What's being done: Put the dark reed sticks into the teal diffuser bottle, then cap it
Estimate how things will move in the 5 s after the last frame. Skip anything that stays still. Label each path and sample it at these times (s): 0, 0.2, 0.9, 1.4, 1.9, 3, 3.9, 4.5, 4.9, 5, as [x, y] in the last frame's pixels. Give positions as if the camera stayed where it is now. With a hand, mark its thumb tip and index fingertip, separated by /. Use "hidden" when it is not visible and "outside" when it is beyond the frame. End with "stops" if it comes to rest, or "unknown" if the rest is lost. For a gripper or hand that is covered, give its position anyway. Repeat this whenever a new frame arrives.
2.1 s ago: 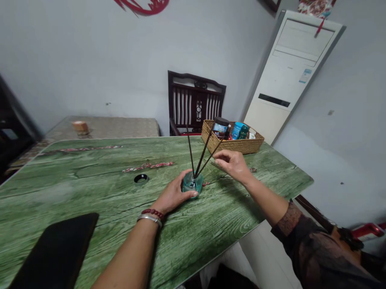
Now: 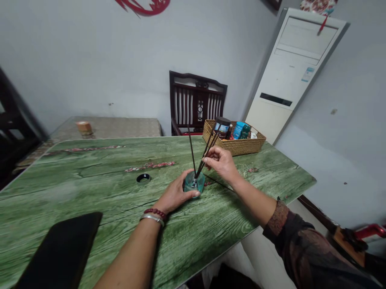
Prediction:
teal glass diffuser bottle: [194, 185] [194, 185] [194, 185] [194, 185] [194, 185] [194, 185] [192, 157] [192, 151] stops
bunch of dark reed sticks: hidden hidden hidden hidden hidden [192, 154] [187, 131] [190, 127] stops
dark reed stick: [209, 150] [197, 155] [188, 162] [188, 162] [188, 162] hidden hidden hidden hidden hidden
dark reed stick: [226, 187] [227, 186] [228, 185] [238, 167] [231, 146] hidden hidden hidden hidden hidden
left hand: [200, 192]/[196, 171] [200, 192]/[197, 171] [199, 192]/[197, 172] [200, 192]/[197, 173] [200, 192]/[197, 172] [198, 192]/[194, 175] [196, 160]/[189, 151] [182, 155]/[176, 147] [180, 168]/[163, 138] [181, 177]/[168, 151]
right hand: [201, 159]/[206, 159] [198, 168]/[200, 167] [232, 184]/[231, 187] [237, 171]/[239, 170] [222, 153]/[224, 152] [215, 175]/[214, 176] [207, 172]/[206, 171] [211, 170]/[208, 166] [240, 142]/[230, 121] [235, 153]/[225, 133]

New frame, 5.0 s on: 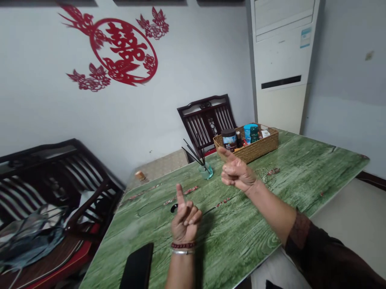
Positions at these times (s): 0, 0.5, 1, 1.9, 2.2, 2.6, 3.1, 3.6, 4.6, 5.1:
teal glass diffuser bottle: [206, 172] [206, 172] [207, 171] [212, 204] [215, 205] stops
silver and black ring cap: [174, 208] [174, 208] [174, 208] [174, 208] [174, 208] [178, 206] [180, 201] [205, 194] [211, 197] [211, 197]
bunch of dark reed sticks: [195, 153] [195, 153] [193, 153] [196, 174] [212, 154] [254, 181] [257, 177] [260, 179] stops
left hand: [190, 207]/[178, 186] [191, 202]/[185, 189] [211, 169]/[200, 162] [223, 209]/[211, 192] [192, 200]/[190, 191] [181, 208]/[179, 197] [185, 200]/[185, 194] [209, 198]/[201, 196] [215, 203]/[206, 187] [210, 201]/[205, 189]
right hand: [226, 174]/[217, 154] [229, 187]/[223, 177] [224, 191]/[222, 185] [204, 191]/[204, 194] [206, 163]/[204, 172] [257, 181]/[259, 180] [258, 180]/[261, 177] [227, 205]/[223, 188] [214, 218]/[211, 196] [213, 219]/[211, 197]

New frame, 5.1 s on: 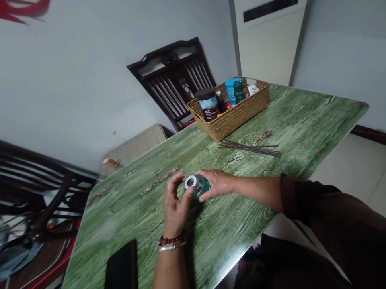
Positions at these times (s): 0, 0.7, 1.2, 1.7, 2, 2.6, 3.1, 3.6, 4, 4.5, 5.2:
silver and black ring cap: [191, 182] [189, 186] [190, 185] [190, 186] [189, 185] [190, 187] [190, 186] [191, 188] [190, 190] [192, 191] [192, 189]
left hand: [191, 187]/[183, 174] [200, 190]/[187, 180] [198, 190]/[193, 178] [200, 190]/[192, 178] [202, 187]/[187, 180] [200, 189]/[192, 180] [198, 192]/[185, 171] [198, 192]/[195, 181] [199, 191]/[192, 187] [200, 196]/[198, 189] [199, 194]/[193, 183]
right hand: [200, 203]/[193, 179] [200, 206]/[193, 181] [199, 206]/[193, 180] [199, 206]/[193, 181] [199, 207]/[193, 182] [199, 208]/[193, 182] [200, 207]/[192, 182] stops

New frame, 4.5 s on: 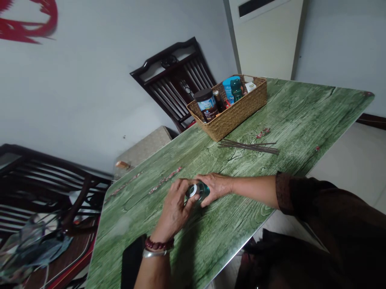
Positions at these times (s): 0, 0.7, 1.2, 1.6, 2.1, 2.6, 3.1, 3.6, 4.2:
teal glass diffuser bottle: [200, 190] [200, 189] [194, 198] [194, 198] [194, 198] [194, 192] stops
left hand: [199, 195]/[198, 188] [199, 193]/[193, 183] [132, 237]/[155, 240] [181, 228]/[185, 242] [183, 226]/[184, 240] [189, 199]/[190, 177] [193, 192]/[189, 176] [160, 196]/[176, 175] [159, 198]/[170, 176]
right hand: [201, 208]/[194, 187] [202, 205]/[194, 184] [197, 178]/[212, 173] [215, 186]/[234, 186] [216, 187]/[233, 190] [201, 204]/[194, 180] stops

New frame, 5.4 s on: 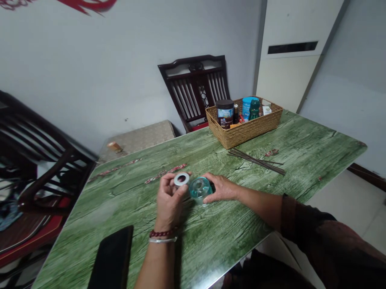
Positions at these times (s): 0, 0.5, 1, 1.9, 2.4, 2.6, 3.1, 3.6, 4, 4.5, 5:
silver and black ring cap: [182, 179] [172, 190] stops
dark reed stick: hidden hidden hidden [249, 159] [209, 138] [199, 153] [189, 158] stops
left hand: [187, 185]/[177, 175] [178, 189]/[173, 184] [210, 200]/[199, 173] [210, 195]/[201, 173] stops
right hand: [203, 204]/[200, 181] [203, 204]/[200, 182] [225, 172]/[222, 166] [250, 159]/[249, 160] [204, 142]/[211, 142] [194, 151]/[201, 150] [211, 160]/[211, 159] [251, 160]/[253, 159] [251, 164]/[250, 162] [251, 164]/[249, 164] [249, 167]/[247, 165]

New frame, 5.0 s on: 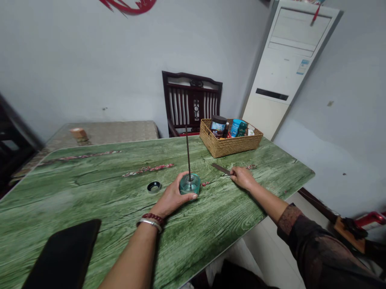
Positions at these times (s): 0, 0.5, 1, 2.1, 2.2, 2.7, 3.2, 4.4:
dark reed stick: hidden [234, 174] [233, 176] [189, 153] stops
dark reed stick: hidden hidden hidden hidden hidden [233, 177] [232, 178] [189, 140]
right hand: [232, 177]/[231, 175] [235, 171]/[235, 173] [235, 169]/[235, 170] [199, 163]/[200, 161] [215, 157]/[214, 158] [234, 177]/[234, 178] [234, 179]/[232, 178] [190, 163]/[192, 161]

